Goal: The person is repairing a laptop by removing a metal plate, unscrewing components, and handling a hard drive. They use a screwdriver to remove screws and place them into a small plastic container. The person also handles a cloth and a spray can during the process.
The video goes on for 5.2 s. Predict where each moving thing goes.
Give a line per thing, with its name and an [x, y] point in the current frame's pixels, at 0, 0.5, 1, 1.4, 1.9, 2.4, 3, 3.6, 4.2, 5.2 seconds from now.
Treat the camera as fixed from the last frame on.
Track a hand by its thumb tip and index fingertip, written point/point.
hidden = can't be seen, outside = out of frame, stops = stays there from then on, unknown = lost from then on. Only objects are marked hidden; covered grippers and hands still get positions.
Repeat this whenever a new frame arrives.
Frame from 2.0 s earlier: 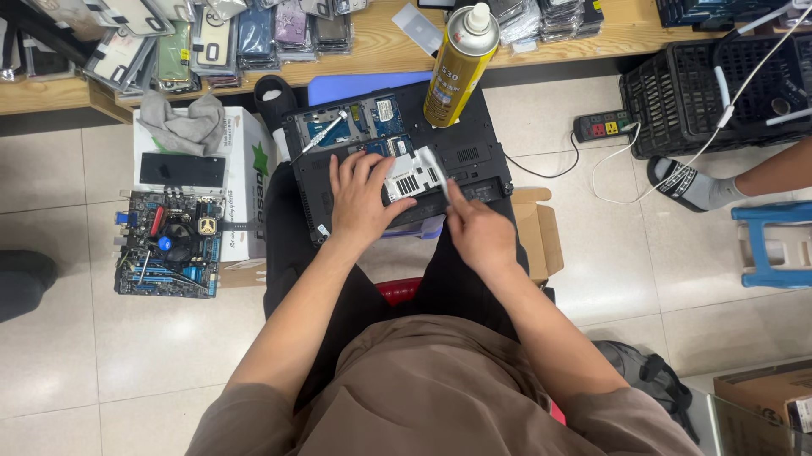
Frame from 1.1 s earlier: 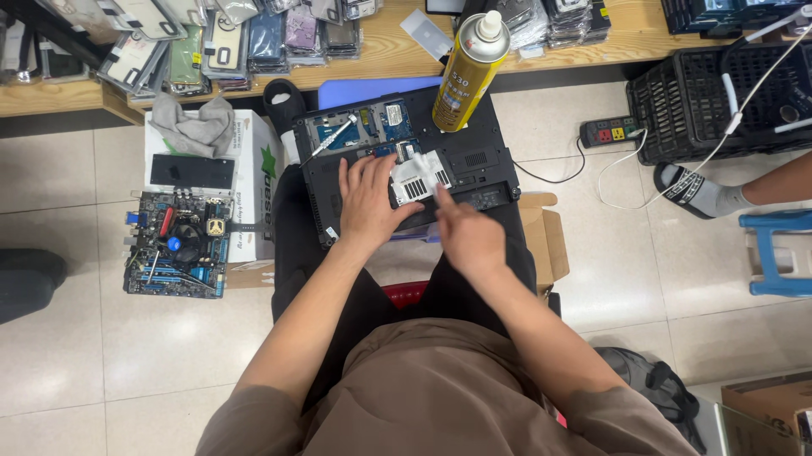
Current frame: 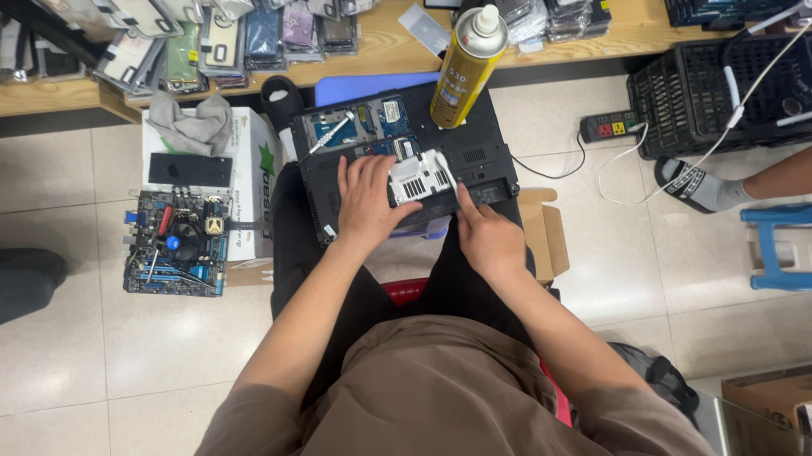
white toothbrush: [452, 181] [457, 195] [433, 203] [458, 190] [469, 188] [457, 190] [472, 185] [429, 194] [429, 198] [451, 182]
black laptop cover plate with silver underside: [420, 177] [416, 176] [415, 175] [416, 175] [424, 169] [423, 171] [437, 172] stops
right hand: [463, 217]/[459, 187] [468, 234]/[464, 204] [446, 243]/[438, 211] [468, 225]/[466, 195] [474, 223]/[475, 193] [462, 223]/[463, 192] [471, 219]/[473, 191] [438, 227]/[434, 200] [440, 226]/[436, 200] [452, 216]/[451, 188]

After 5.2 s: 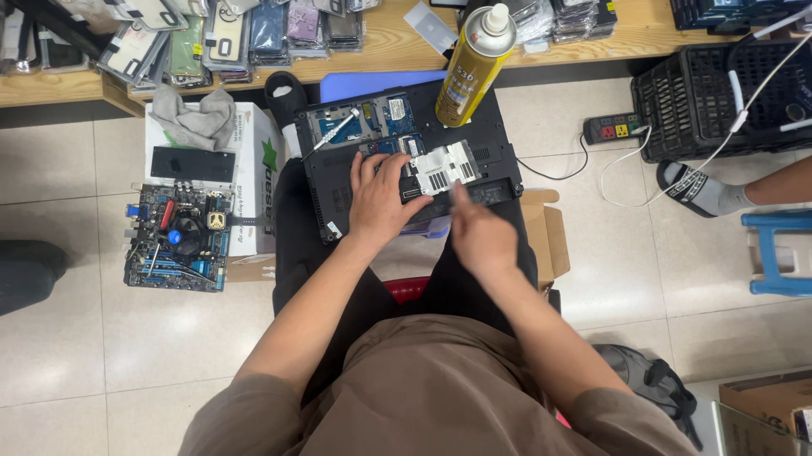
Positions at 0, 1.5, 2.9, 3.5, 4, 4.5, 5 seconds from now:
white toothbrush: [454, 181] [440, 209] [489, 193] [489, 192] [487, 191] [507, 194] [504, 168]
black laptop cover plate with silver underside: [444, 168] [443, 167] [445, 167] [444, 167] [443, 168] [425, 156] [380, 147]
left hand: [428, 198]/[408, 157] [428, 199]/[406, 159] [429, 197]/[418, 161] [428, 197]/[418, 163] [428, 197]/[416, 162] [414, 168]/[408, 174] [343, 144]/[349, 161]
right hand: [455, 215]/[455, 187] [450, 248]/[446, 217] [496, 227]/[494, 198] [499, 226]/[496, 197] [495, 224]/[493, 196] [511, 222]/[513, 195] [501, 205]/[510, 174]

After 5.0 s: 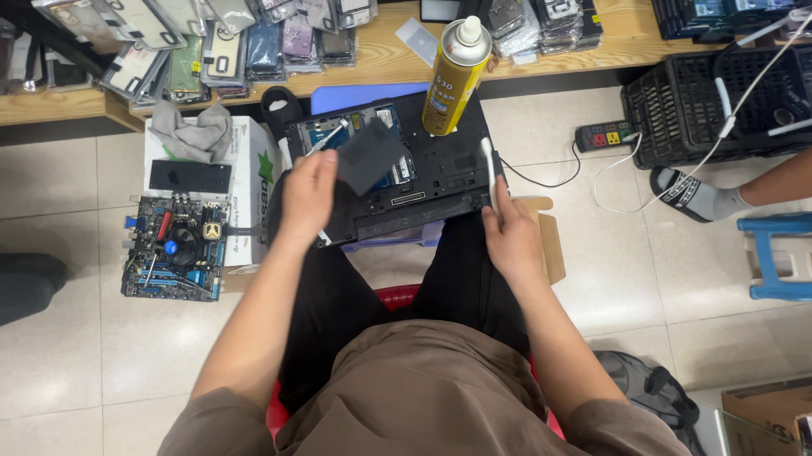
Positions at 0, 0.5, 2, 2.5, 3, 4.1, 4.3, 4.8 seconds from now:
white toothbrush: [491, 175] [472, 160] stops
black laptop cover plate with silver underside: [369, 156] [345, 176] [381, 164] stops
left hand: [332, 153]/[339, 170] [307, 173]/[314, 189] [352, 140]/[346, 169] [351, 148]/[342, 163] [356, 149]/[344, 164] [367, 182]/[347, 154] [371, 188]/[349, 154] [373, 187]/[364, 158]
right hand: [488, 210]/[497, 180] [460, 195]/[484, 162] [393, 267]/[388, 261] stops

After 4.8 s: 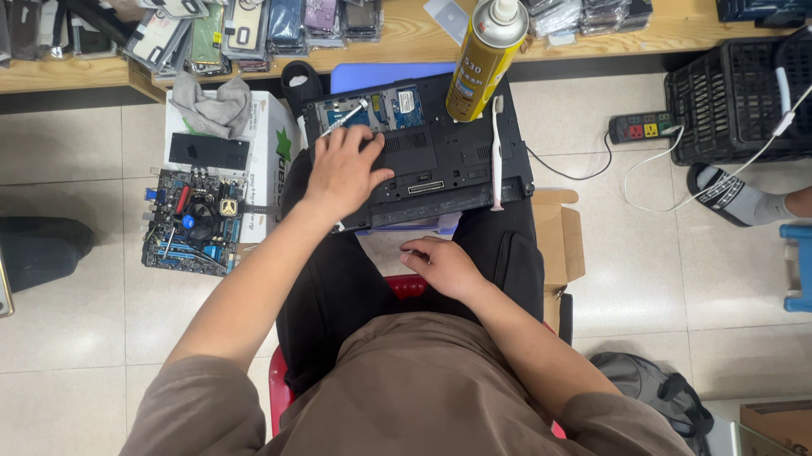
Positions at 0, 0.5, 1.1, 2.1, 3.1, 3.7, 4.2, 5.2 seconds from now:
small silver screwdriver: [344, 119] [344, 119] [344, 119] [344, 119] [344, 119] [344, 119] [347, 119] [391, 96]
left hand: [390, 173]/[382, 142] [399, 188]/[391, 145] [417, 227]/[395, 148] [413, 218]/[410, 159] [426, 286]/[422, 267] [368, 230]/[368, 224] [348, 136]/[332, 119] [384, 165]/[363, 130]
right hand: [404, 256]/[401, 248] [394, 185]/[404, 147] [393, 196]/[406, 148] [413, 210]/[426, 159] [432, 241]/[438, 211] [449, 236]/[449, 225] [434, 242]/[430, 235] [382, 100]/[393, 103]

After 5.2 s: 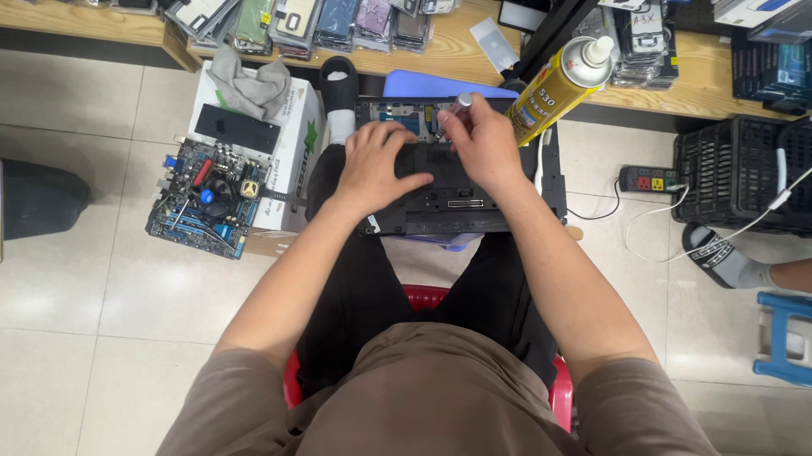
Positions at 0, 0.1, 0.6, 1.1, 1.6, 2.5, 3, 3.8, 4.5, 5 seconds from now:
small silver screwdriver: [453, 113] [450, 118] [441, 123] [434, 124] hidden hidden hidden hidden [511, 279] [486, 277]
left hand: [428, 177]/[413, 139] [428, 181]/[412, 149] [427, 182]/[413, 152] [427, 181]/[412, 151] [430, 182]/[412, 153] [429, 182]/[412, 153] [428, 182]/[411, 153] [428, 183]/[411, 157] [404, 192]/[395, 185] [719, 34]/[669, 91]
right hand: [443, 114]/[451, 119] [437, 122]/[446, 124] [433, 124]/[438, 127] [427, 133]/[434, 127] [434, 127]/[437, 135] [424, 141]/[398, 119] [432, 138]/[414, 128] [435, 138]/[440, 152] [535, 274]/[520, 288] [510, 274]/[503, 282]

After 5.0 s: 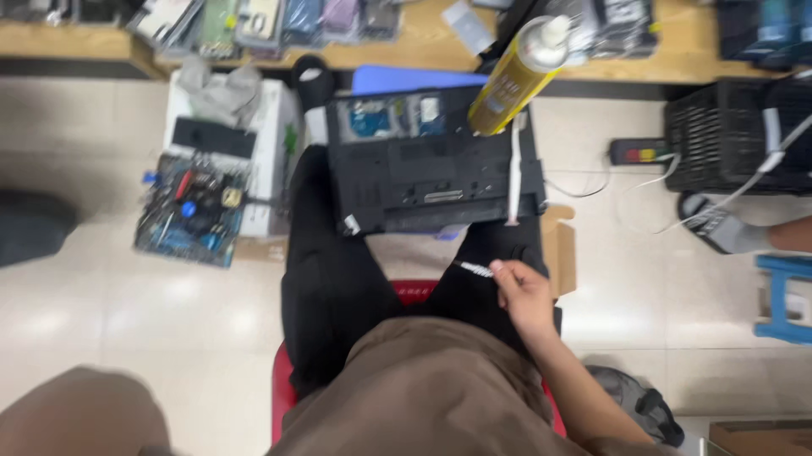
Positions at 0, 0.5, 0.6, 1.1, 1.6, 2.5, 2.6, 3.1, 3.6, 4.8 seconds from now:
left hand: [563, 73]/[540, 122] outside/[56, 94] [107, 45]/[136, 65] [229, 161]/[237, 161] [240, 166]/[236, 165] [245, 160]/[236, 157] [243, 161]/[236, 157] [246, 161]/[243, 156] [246, 157]/[243, 155] [407, 233]/[411, 227]
right hand: [498, 264]/[492, 272] [503, 256]/[497, 268] [504, 264]/[498, 278] [508, 267]/[504, 276] [505, 267]/[501, 277] [503, 270]/[499, 279] [504, 270]/[500, 279] [504, 269]/[500, 278] [504, 269]/[500, 277] [475, 268]/[485, 255]

